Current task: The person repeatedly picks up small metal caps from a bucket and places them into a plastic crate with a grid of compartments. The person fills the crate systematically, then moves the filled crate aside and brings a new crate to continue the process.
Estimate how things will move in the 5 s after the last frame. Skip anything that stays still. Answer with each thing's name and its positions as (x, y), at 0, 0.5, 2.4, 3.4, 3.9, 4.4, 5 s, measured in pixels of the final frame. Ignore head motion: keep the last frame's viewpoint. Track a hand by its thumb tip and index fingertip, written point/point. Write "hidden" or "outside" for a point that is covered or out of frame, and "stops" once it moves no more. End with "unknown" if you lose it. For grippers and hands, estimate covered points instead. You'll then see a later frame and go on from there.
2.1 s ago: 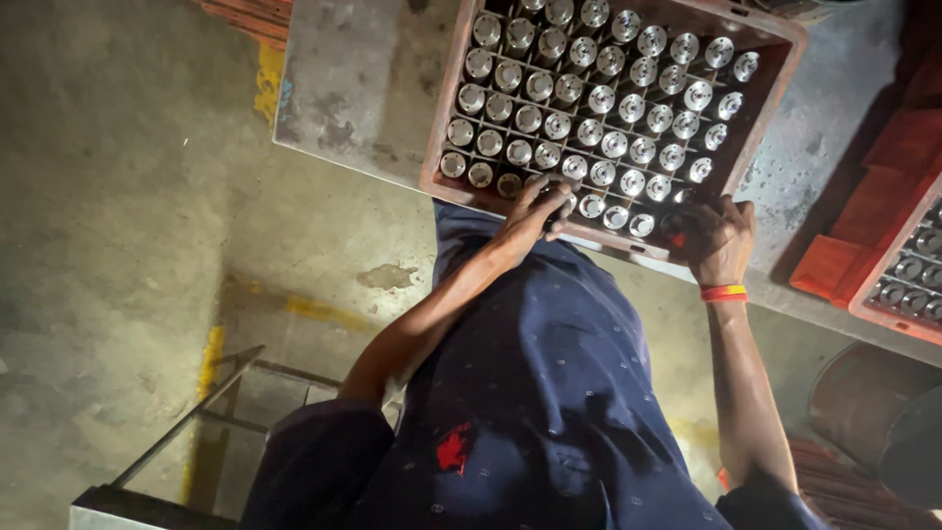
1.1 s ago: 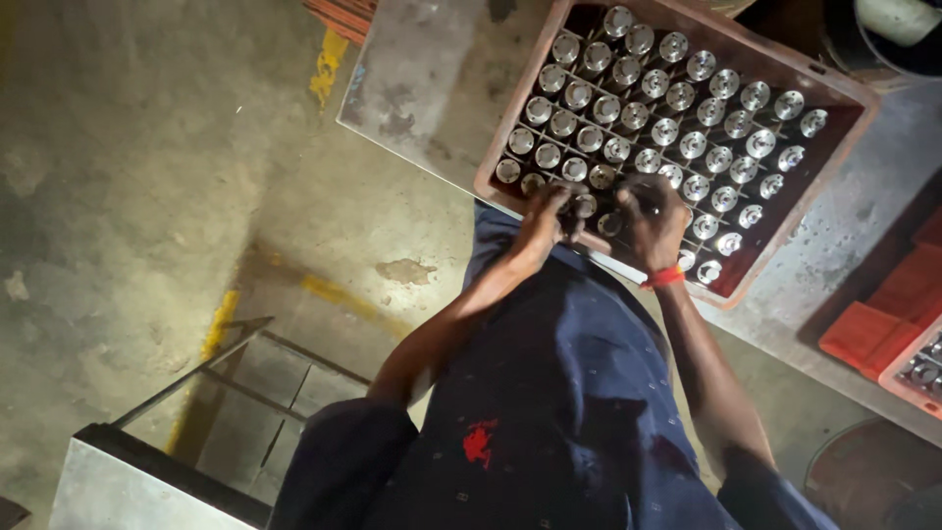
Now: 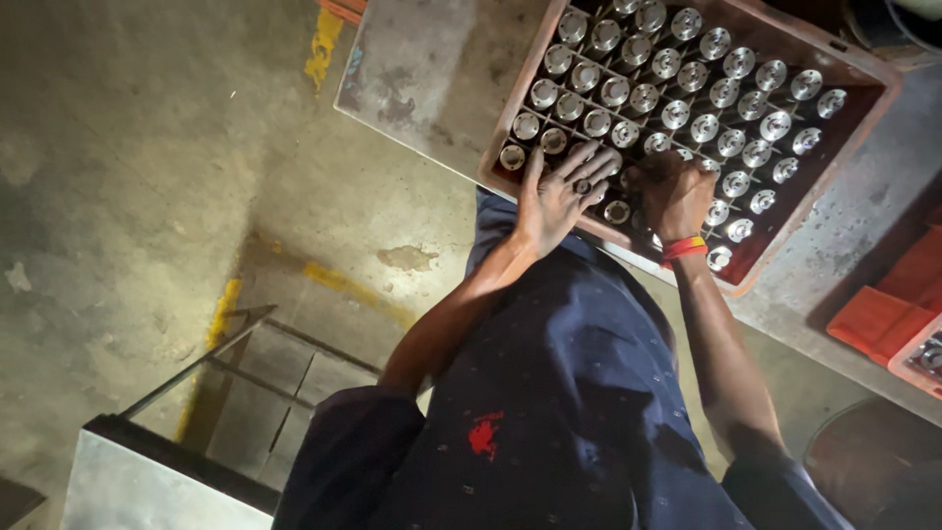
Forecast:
handful of small metal caps: hidden hidden hidden (610, 203) (642, 222) (622, 210) (621, 200)
left hand: (537, 148)/(600, 142) (556, 153)/(616, 152) (562, 115)/(590, 117) (623, 173)/(629, 176) (666, 203)/(666, 199) (644, 179)/(653, 184) (624, 171)/(639, 184)
right hand: (636, 168)/(648, 162) (680, 196)/(689, 184) outside (680, 196)/(693, 191) (689, 215)/(700, 203) (716, 199)/(720, 191) (733, 244)/(742, 235)

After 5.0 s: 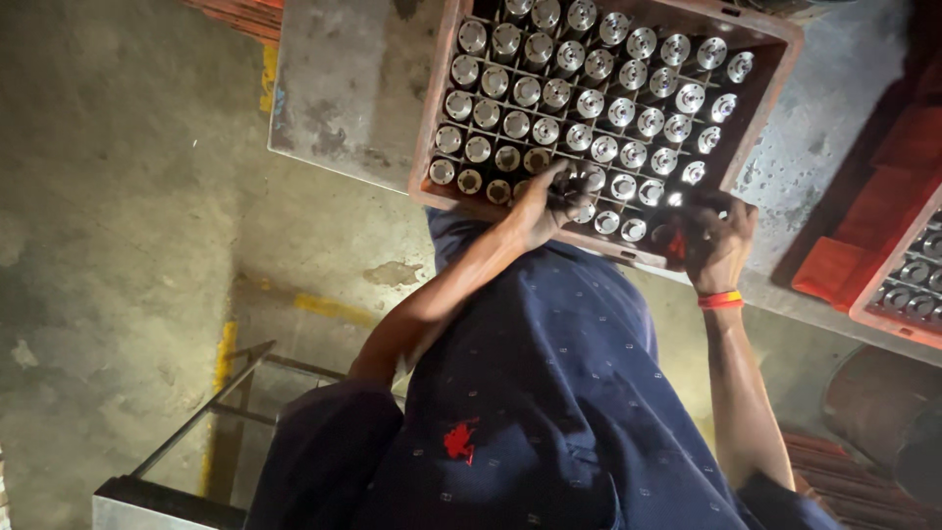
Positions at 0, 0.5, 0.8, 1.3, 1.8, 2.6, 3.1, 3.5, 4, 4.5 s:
handful of small metal caps: (568, 193) (576, 208) (537, 194) (517, 187) (527, 191) (538, 190) (561, 187) (547, 178) hidden hidden
left hand: (565, 164)/(584, 174) (590, 187)/(599, 159) (538, 162)/(552, 165) (515, 161)/(527, 142) (519, 160)/(536, 165) (541, 162)/(555, 167) (573, 170)/(583, 158) (531, 141)/(575, 140) (553, 142)/(606, 147) (545, 144)/(591, 145)
right hand: (685, 219)/(691, 208) (655, 186)/(654, 175) (583, 171)/(592, 157) (552, 123)/(558, 112) (594, 143)/(599, 134) (615, 158)/(626, 147) (601, 167)/(602, 155) (642, 159)/(652, 153) (589, 195)/(597, 174) (679, 158)/(673, 154)

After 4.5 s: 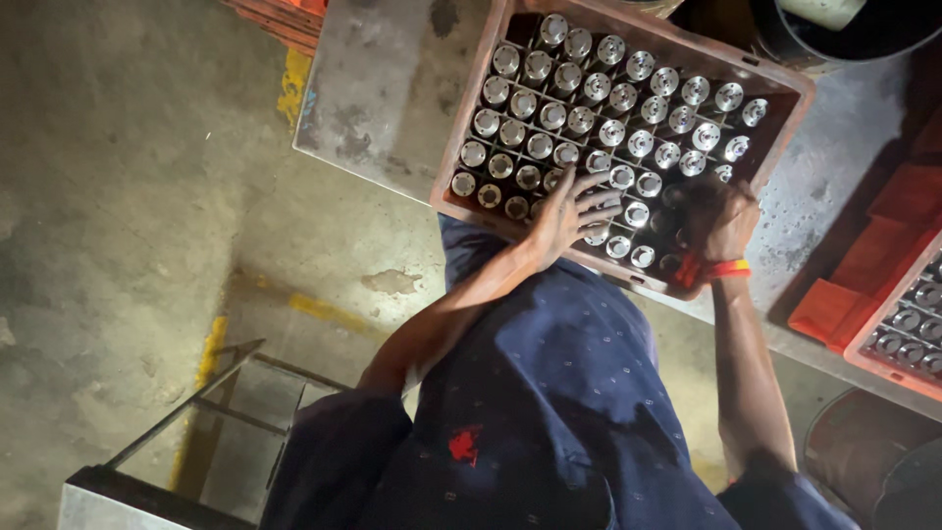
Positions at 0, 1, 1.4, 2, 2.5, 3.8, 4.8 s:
handful of small metal caps: hidden hidden hidden outside (571, 210) (576, 219) (557, 212)
left hand: (567, 169)/(609, 174) (511, 145)/(549, 145) (492, 145)/(530, 145) (488, 161)/(521, 162) (577, 176)/(604, 180) (577, 186)/(576, 195) (558, 173)/(570, 197)
right hand: (691, 193)/(686, 189) outside outside outside (568, 191)/(577, 184) (582, 209)/(588, 192) (583, 179)/(589, 160)

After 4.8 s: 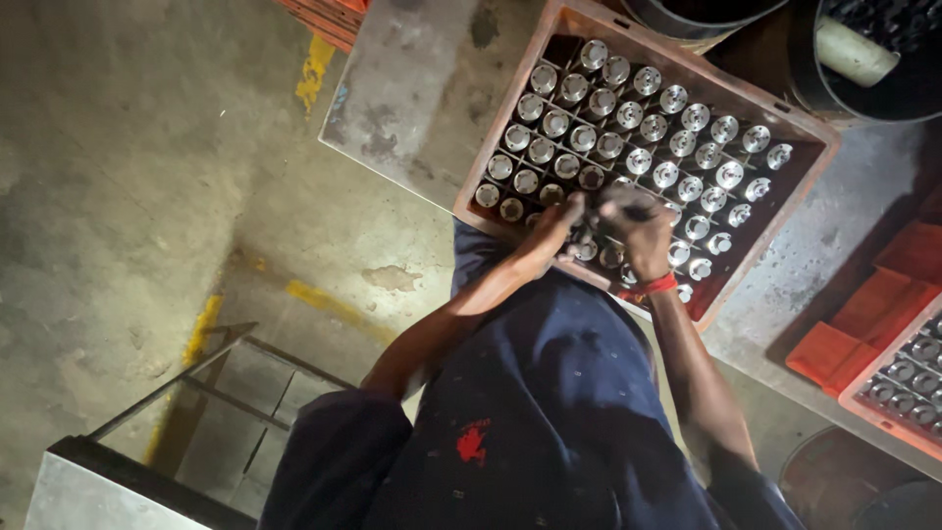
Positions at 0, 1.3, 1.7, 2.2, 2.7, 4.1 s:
handful of small metal caps: (575, 234) (568, 229) (595, 235) (584, 225) (602, 229) (587, 236)
left hand: (581, 197)/(589, 221) (580, 201)/(584, 205) (612, 218)/(618, 212) (590, 206)/(608, 200) (611, 206)/(613, 201) (595, 211)/(603, 204)
right hand: (606, 206)/(612, 188) (659, 157)/(681, 151) (619, 223)/(622, 209) (686, 177)/(698, 171) (671, 218)/(678, 212) (743, 201)/(762, 206)

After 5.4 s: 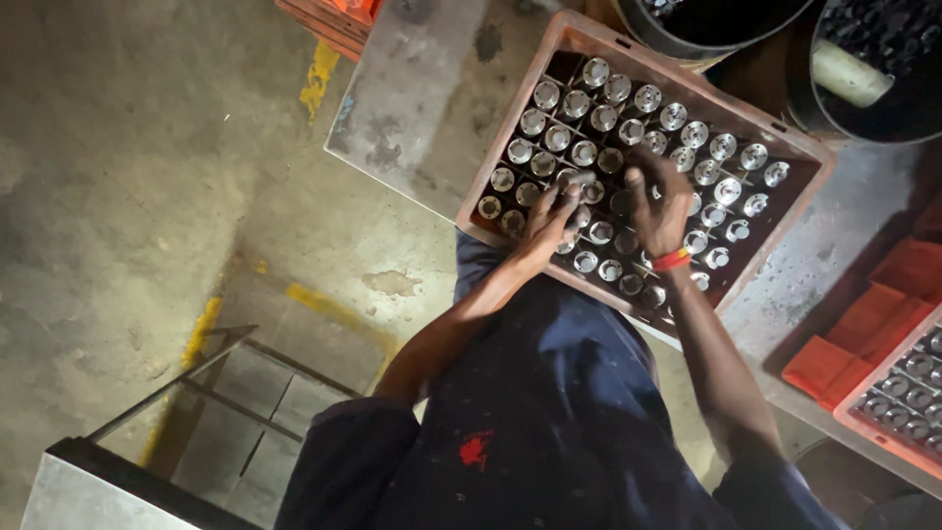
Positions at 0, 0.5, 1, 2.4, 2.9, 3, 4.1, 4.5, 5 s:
handful of small metal caps: (570, 219) (548, 204) hidden hidden hidden hidden hidden hidden hidden
handful of small metal caps: hidden hidden hidden hidden (745, 12) (703, 70) (563, 225) (586, 225) (572, 216)
left hand: (576, 192)/(592, 182) (524, 168)/(562, 162) (514, 163)/(567, 150) (494, 158)/(543, 147) (515, 156)/(558, 156) (538, 160)/(574, 160) (568, 194)/(584, 192) (598, 208)/(602, 197) (550, 174)/(606, 178)
right hand: (626, 176)/(630, 158) (652, 110)/(660, 104) (661, 109)/(663, 110) (632, 12)/outside outside (728, 19)/(707, 47) (669, 104)/(697, 103) (601, 223)/(603, 208) (676, 140)/(692, 140)

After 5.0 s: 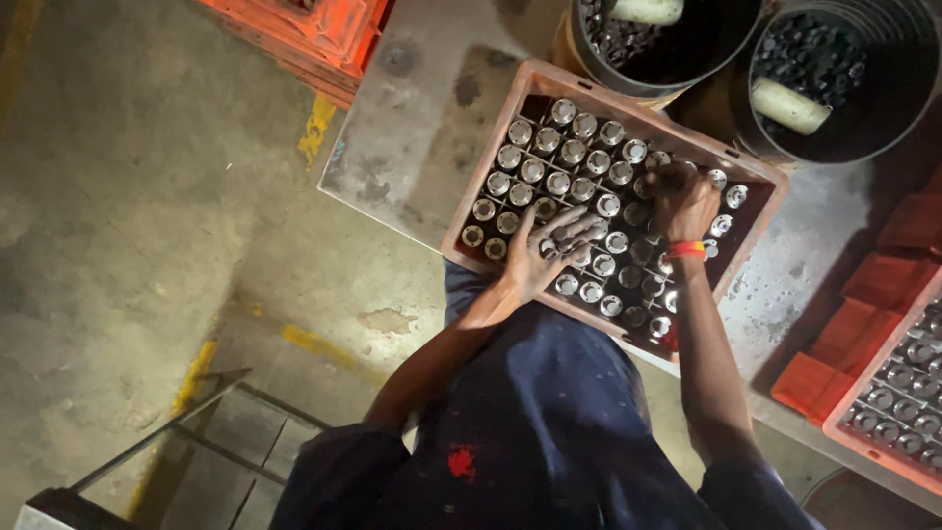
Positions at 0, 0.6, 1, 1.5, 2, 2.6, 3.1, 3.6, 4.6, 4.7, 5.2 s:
handful of small metal caps: (553, 246) (568, 259) (577, 254) (557, 253) (582, 262) (567, 262) (573, 253) (575, 257) (581, 265) (591, 264) (571, 271)
left hand: (530, 207)/(583, 210) (576, 230)/(577, 232) (586, 237)/(591, 221) (560, 224)/(569, 231) (597, 240)/(600, 242) (576, 234)/(591, 229) (573, 229)/(591, 229) (582, 231)/(601, 221) (590, 239)/(607, 234) (603, 246)/(612, 229) (585, 243)/(588, 241)
right hand: (647, 173)/(663, 172) (651, 201)/(640, 191) (605, 231)/(603, 226) (659, 155)/(671, 150) (596, 254)/(597, 244) (679, 188)/(698, 189) (672, 205)/(679, 197) (692, 173)/(698, 168) (678, 222)/(678, 215) (619, 252)/(619, 242) (716, 184)/(729, 174)

